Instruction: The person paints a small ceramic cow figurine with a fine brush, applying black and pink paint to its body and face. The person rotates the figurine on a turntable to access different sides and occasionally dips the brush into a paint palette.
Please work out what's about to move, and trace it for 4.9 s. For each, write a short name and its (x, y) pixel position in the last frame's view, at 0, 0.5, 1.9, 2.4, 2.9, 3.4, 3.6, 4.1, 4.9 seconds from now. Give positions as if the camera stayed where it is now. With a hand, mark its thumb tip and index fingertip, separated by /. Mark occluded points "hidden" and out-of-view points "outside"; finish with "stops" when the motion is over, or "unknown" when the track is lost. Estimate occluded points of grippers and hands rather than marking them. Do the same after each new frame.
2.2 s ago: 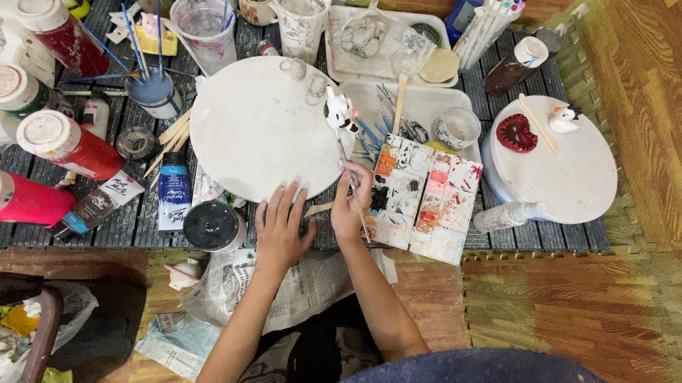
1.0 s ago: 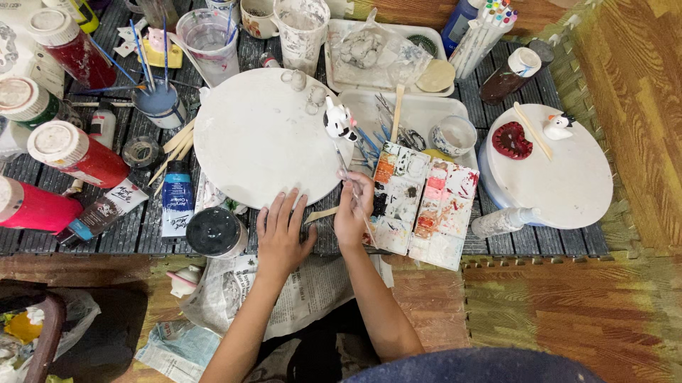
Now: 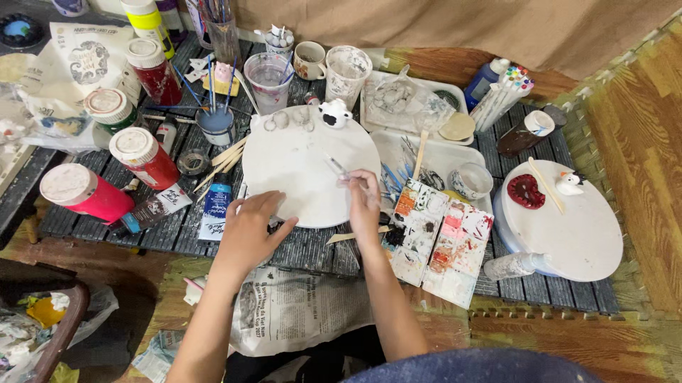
fine paintbrush: (360, 184) (350, 134) (344, 137) (346, 137) (346, 138) (349, 141) (349, 141) (382, 161) (456, 242)
left hand: (293, 221)/(280, 195) (293, 221)/(282, 203) (294, 221)/(282, 203) (295, 221)/(283, 202) (293, 221)/(283, 203) (294, 221)/(283, 203) (294, 221)/(283, 202) (289, 221)/(275, 202) (219, 216)/(186, 179)
right hand: (352, 180)/(349, 175) (346, 130)/(346, 130) (332, 132)/(336, 132) (332, 132)/(336, 132) (334, 132)/(336, 133) (331, 132)/(335, 132) (332, 132)/(336, 133) (370, 156)/(372, 156) (456, 238)/(444, 231)

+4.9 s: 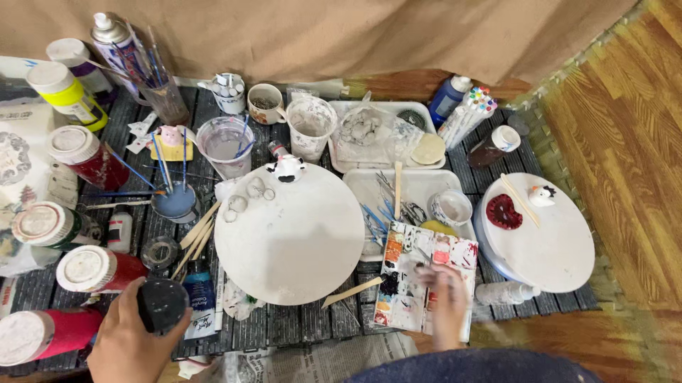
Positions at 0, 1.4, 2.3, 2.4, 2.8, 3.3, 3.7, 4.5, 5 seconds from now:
fine paintbrush: (443, 279) (294, 187) (329, 255) (328, 262) (439, 316) (507, 321) (503, 329) (520, 337) (508, 332)
cow figurine with pink bow: (286, 168) (268, 166) (305, 242) (305, 243) (296, 252) stops
paint jar with black lid: (162, 306) (139, 298) (131, 299) stops
left hand: (187, 311)/(137, 279) (172, 300)/(96, 291) (202, 307)/(118, 310) (248, 314)/(192, 299) (281, 307)/(245, 282) stops
right hand: (442, 274)/(430, 269) (260, 180)/(293, 168) (292, 255)/(329, 239) (291, 260)/(328, 243) (416, 305)/(427, 290) (480, 316)/(477, 312) (480, 321)/(476, 319) (483, 329)/(484, 327) (478, 330)/(481, 329)

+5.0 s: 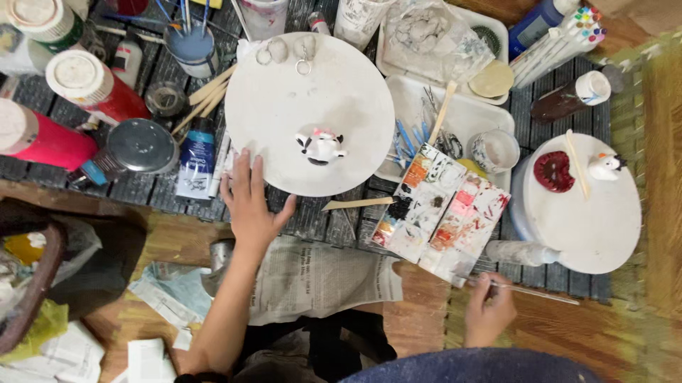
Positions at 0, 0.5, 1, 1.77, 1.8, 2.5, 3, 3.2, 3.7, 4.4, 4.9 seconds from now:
fine paintbrush: (516, 288) (531, 293) (521, 286) (468, 264) (469, 264) (427, 221) (272, 224) (249, 225) (193, 228) (199, 219) (218, 222)
large newspaper sheet: (309, 279) (309, 279) (309, 279) (288, 267) (288, 267) (303, 270) (280, 264) (284, 274) stops
water bottle with pink loop: (221, 259) (221, 259) (221, 259) (221, 259) (221, 259) (221, 259) (221, 259) (221, 259) (221, 259) (222, 264) (194, 232)
left hand: (293, 196)/(257, 160) (293, 192)/(260, 159) (285, 190)/(254, 158) (338, 270)/(332, 245) (340, 267)/(332, 243) (414, 293)/(414, 288) (334, 307)/(345, 288) (209, 271)/(217, 263) (197, 287)/(184, 299) (250, 274)/(233, 275) (198, 239)/(165, 237)
right hand: (485, 277)/(488, 277) (495, 278)/(495, 279) (492, 275)/(494, 275) (433, 250)/(432, 247) (433, 249)/(432, 247) (392, 219)/(390, 216) (249, 217)/(239, 214) (219, 214)/(210, 213) (176, 223)/(159, 223) (183, 211)/(177, 209) (204, 216)/(200, 214)

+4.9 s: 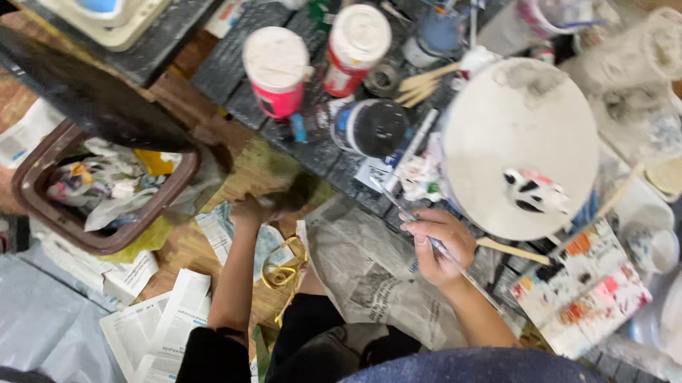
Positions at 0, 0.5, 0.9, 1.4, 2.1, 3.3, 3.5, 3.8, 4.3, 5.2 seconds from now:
fine paintbrush: (435, 242) (512, 282) (544, 312) (530, 264) (536, 264) (622, 375) (622, 376) (607, 369) (585, 357) (520, 262)
water bottle with pink loop: (279, 202) (292, 186) (291, 197) (285, 203) (284, 184) hidden hidden (246, 204) (249, 189) (262, 191)
left hand: (278, 209)/(246, 194) (292, 186)/(284, 179) (291, 199)/(283, 176) (293, 201)/(274, 171) (300, 223)/(287, 208) (299, 201)/(277, 195) (294, 200)/(273, 193) (275, 198)/(250, 187) (269, 201)/(224, 171) (435, 247)/(446, 232)
right hand: (417, 228)/(416, 224) (511, 283)/(507, 275) (540, 301)/(542, 298) (527, 256)/(527, 253) (558, 267)/(540, 262) (656, 382)/(622, 381) outside outside (611, 370)/(591, 363) (509, 248)/(511, 249)

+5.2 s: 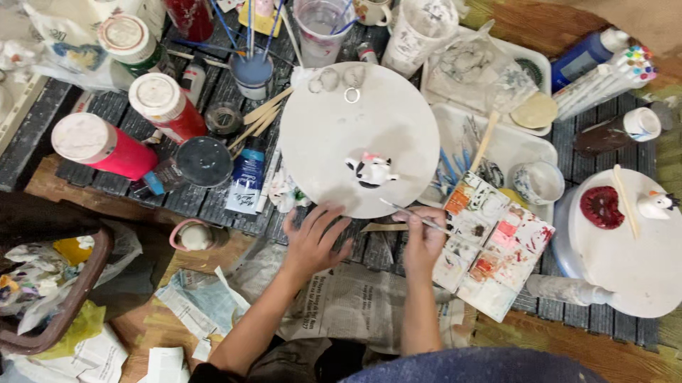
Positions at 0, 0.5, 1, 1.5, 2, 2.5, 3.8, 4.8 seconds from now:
fine paintbrush: (428, 223) (430, 227) (436, 226) (434, 221) (435, 231) (437, 233) (442, 229) (433, 233)
left hand: (347, 237)/(345, 220) (355, 223)/(350, 200) (356, 225)/(351, 200) (355, 225)/(352, 201) (355, 224)/(352, 201) (355, 225)/(351, 201) (355, 224)/(352, 201) (334, 224)/(332, 210)
right hand: (414, 214)/(417, 215) (404, 211)/(407, 208) (407, 207)/(411, 205) (414, 207)/(417, 204) (403, 207)/(406, 206) (404, 206)/(409, 204) (417, 209)/(417, 205) (405, 211)/(404, 213)

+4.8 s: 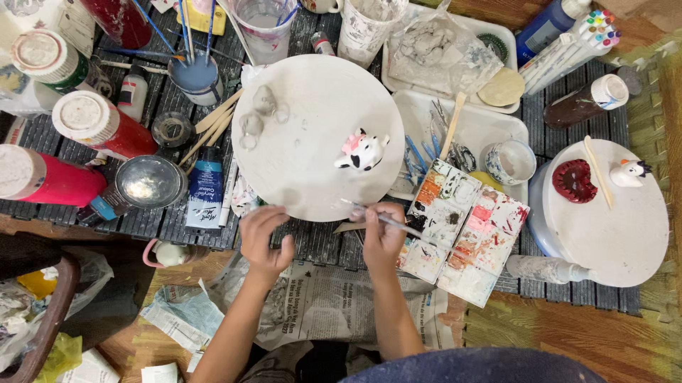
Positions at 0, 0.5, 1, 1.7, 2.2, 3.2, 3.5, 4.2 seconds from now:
fine paintbrush: (399, 226) (415, 206) (400, 212) (428, 226) (403, 224) (398, 210) (399, 212) (401, 236)
left hand: (292, 228)/(289, 213) (284, 217)/(281, 206) (283, 217)/(281, 207) (284, 220)/(274, 204) (285, 218)/(281, 206) (287, 220)/(283, 209) stops
right hand: (368, 205)/(367, 207) (387, 187)/(390, 185) (370, 189)/(376, 188) (413, 213)/(414, 218) (384, 212)/(382, 210) (372, 194)/(376, 192) (363, 192)/(368, 190) (361, 199)/(369, 197)

